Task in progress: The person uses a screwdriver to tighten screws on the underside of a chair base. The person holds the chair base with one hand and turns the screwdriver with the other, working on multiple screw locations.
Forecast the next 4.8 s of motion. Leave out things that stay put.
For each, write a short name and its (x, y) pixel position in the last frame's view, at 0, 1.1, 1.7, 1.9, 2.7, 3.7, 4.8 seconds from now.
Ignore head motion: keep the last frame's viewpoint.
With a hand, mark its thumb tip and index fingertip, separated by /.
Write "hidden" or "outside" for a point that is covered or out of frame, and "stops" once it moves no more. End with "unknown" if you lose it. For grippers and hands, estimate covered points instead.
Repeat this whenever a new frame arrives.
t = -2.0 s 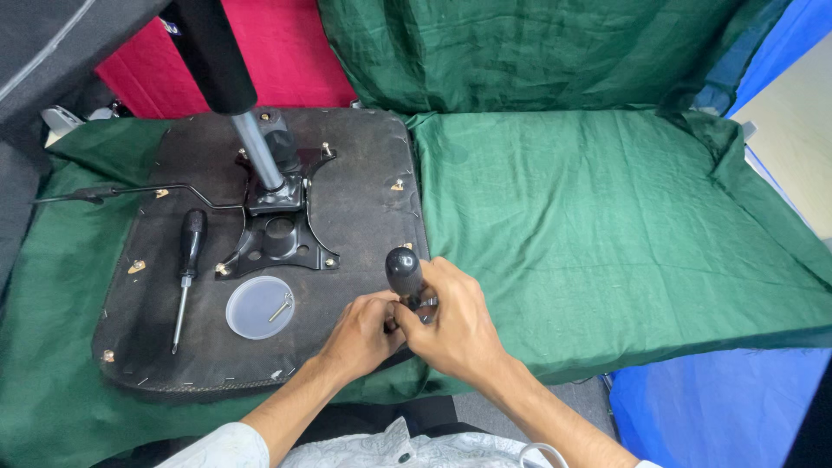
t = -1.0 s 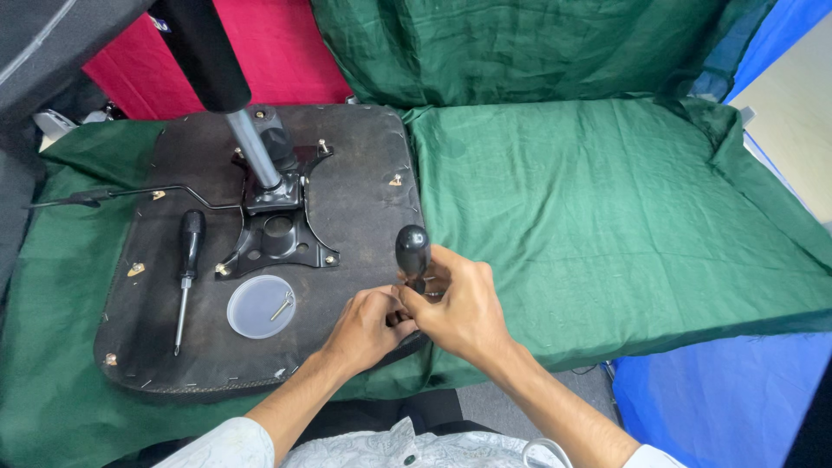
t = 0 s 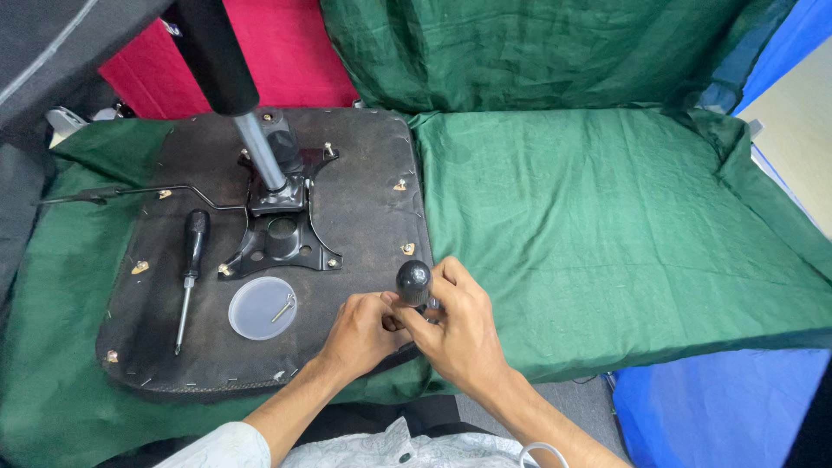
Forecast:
black-handled screwdriver: (413, 286) (375, 283) (417, 255) (434, 244) (413, 303) (391, 191) (333, 199)
left hand: (408, 331)/(401, 323) (410, 325)/(405, 313) (414, 331)/(397, 324) (419, 334)/(408, 322) (406, 332)/(417, 321) (346, 276)/(337, 257) (343, 265)/(338, 263)
right hand: (390, 301)/(406, 293) (381, 305)/(399, 284) (410, 283)/(408, 265) (419, 265)/(424, 261) (414, 332)/(424, 328) (363, 192)/(377, 209) (323, 223)/(333, 201)

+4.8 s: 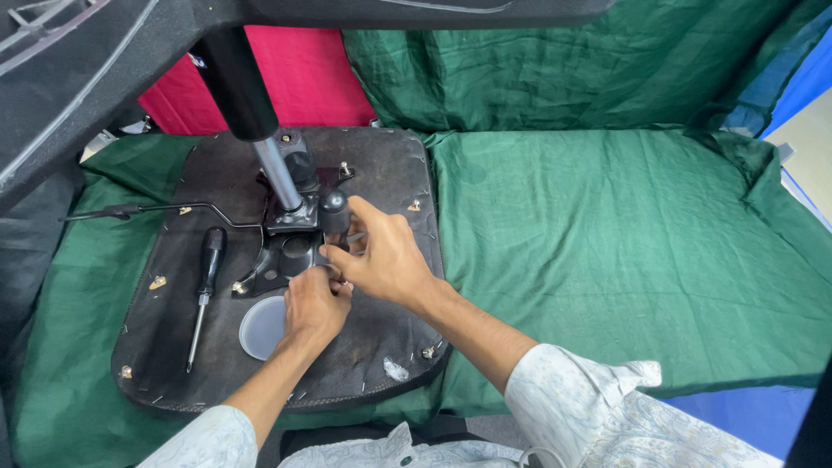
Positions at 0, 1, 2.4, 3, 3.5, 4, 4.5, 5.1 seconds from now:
black-handled screwdriver: (335, 224) (338, 217) (337, 215) (359, 257) stops
right hand: (325, 249)/(335, 225) (325, 240)/(332, 235) (321, 234)/(319, 211) (352, 280)/(356, 279) (351, 288)/(355, 284) (345, 288)/(356, 286) (351, 283)/(355, 284) (348, 281)/(359, 284)

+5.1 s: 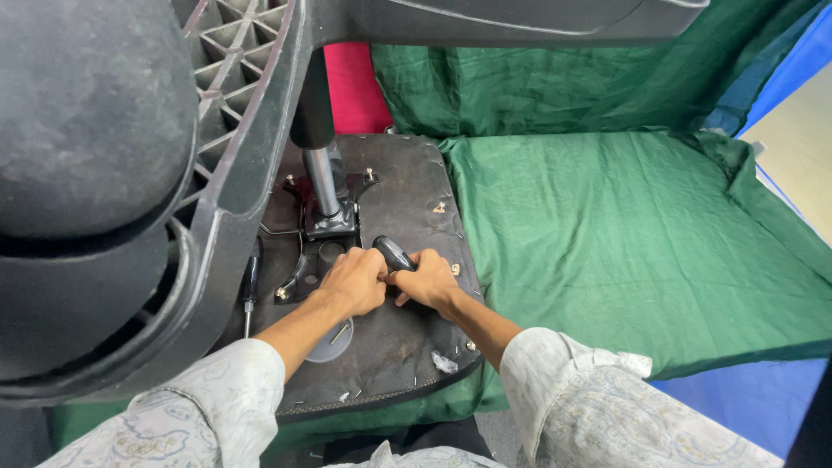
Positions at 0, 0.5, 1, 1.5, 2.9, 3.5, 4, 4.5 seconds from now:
black-handled screwdriver: (397, 257) (399, 256) (398, 258) (424, 216) (386, 205) (386, 210) (393, 210) (402, 204)
right hand: (387, 277)/(395, 281) (393, 277)/(395, 281) (392, 280)/(397, 281) (405, 228)/(414, 236) (367, 226)/(390, 209) (379, 236)/(390, 223) (385, 237)/(396, 225) (395, 232)/(393, 214)

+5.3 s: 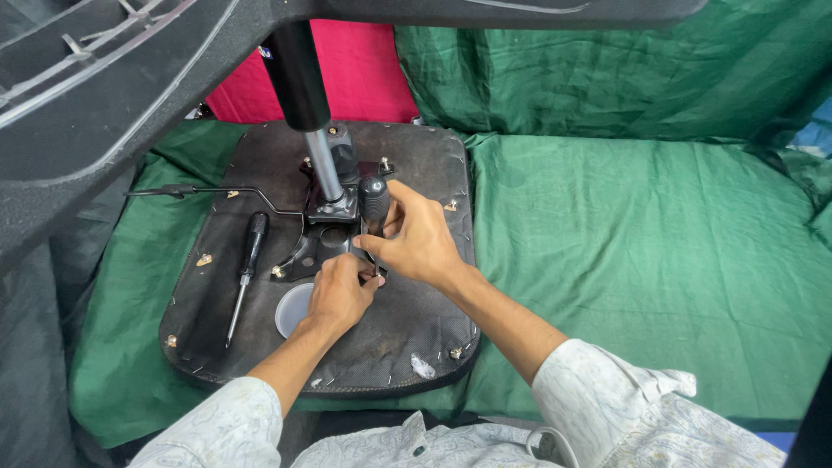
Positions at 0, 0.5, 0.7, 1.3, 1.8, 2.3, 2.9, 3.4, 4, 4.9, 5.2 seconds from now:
black-handled screwdriver: (374, 211) (414, 185) (398, 234) (397, 246) (397, 250) (398, 252) (395, 256) (399, 250) (395, 251) (396, 184) (389, 197)
right hand: (361, 244)/(383, 219) (399, 204)/(408, 203) (385, 257)/(394, 260) (388, 275)/(393, 277) (388, 279)/(393, 280) (386, 284)/(390, 278) (383, 282)/(388, 281) (391, 272)/(393, 276) (390, 273)/(392, 277) (380, 202)/(395, 198) (372, 214)/(380, 195)

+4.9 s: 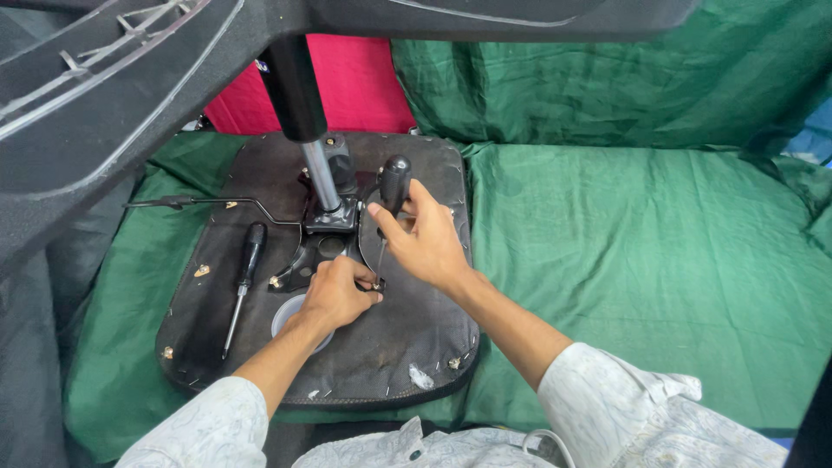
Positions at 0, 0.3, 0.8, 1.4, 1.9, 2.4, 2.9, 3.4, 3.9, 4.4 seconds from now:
black-handled screwdriver: (391, 194) (384, 207) (389, 211) (362, 215) (359, 216) (395, 186) (400, 262) stops
left hand: (376, 298)/(372, 280) (377, 289)/(372, 280) (377, 288)/(372, 280) (379, 287)/(369, 283) (378, 288)/(368, 284) (379, 290)/(369, 281) (377, 287)/(372, 285) (385, 281)/(369, 285) (378, 284)/(370, 282) (372, 285)/(369, 286)
right hand: (375, 212)/(390, 207) (367, 224)/(375, 205) (371, 229)/(378, 217) (352, 237)/(367, 224) (355, 243)/(365, 228) (383, 204)/(389, 201) (389, 283)/(387, 288) stops

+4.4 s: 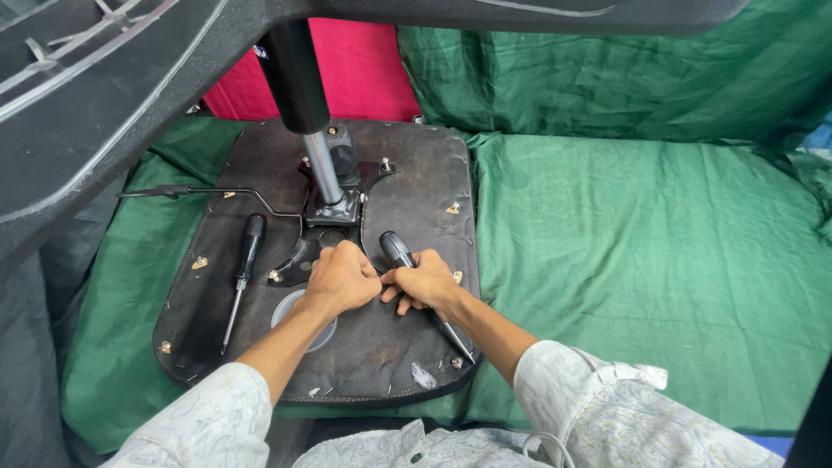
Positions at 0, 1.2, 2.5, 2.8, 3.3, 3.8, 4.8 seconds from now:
black-handled screwdriver: (400, 256) (403, 255) (398, 192) (392, 202) (367, 202) (349, 205) (336, 227)
left hand: (370, 279)/(367, 279) (378, 281)/(375, 278) (378, 296)/(372, 274) (378, 283)/(371, 274) (376, 280)/(371, 278) (379, 284)/(373, 278) (380, 264)/(359, 262)
right hand: (387, 277)/(389, 282) (388, 277)/(387, 281) (380, 215)/(380, 195) (368, 232)/(373, 219) (351, 230)/(362, 218) (343, 237)/(358, 210) (339, 252)/(339, 219)

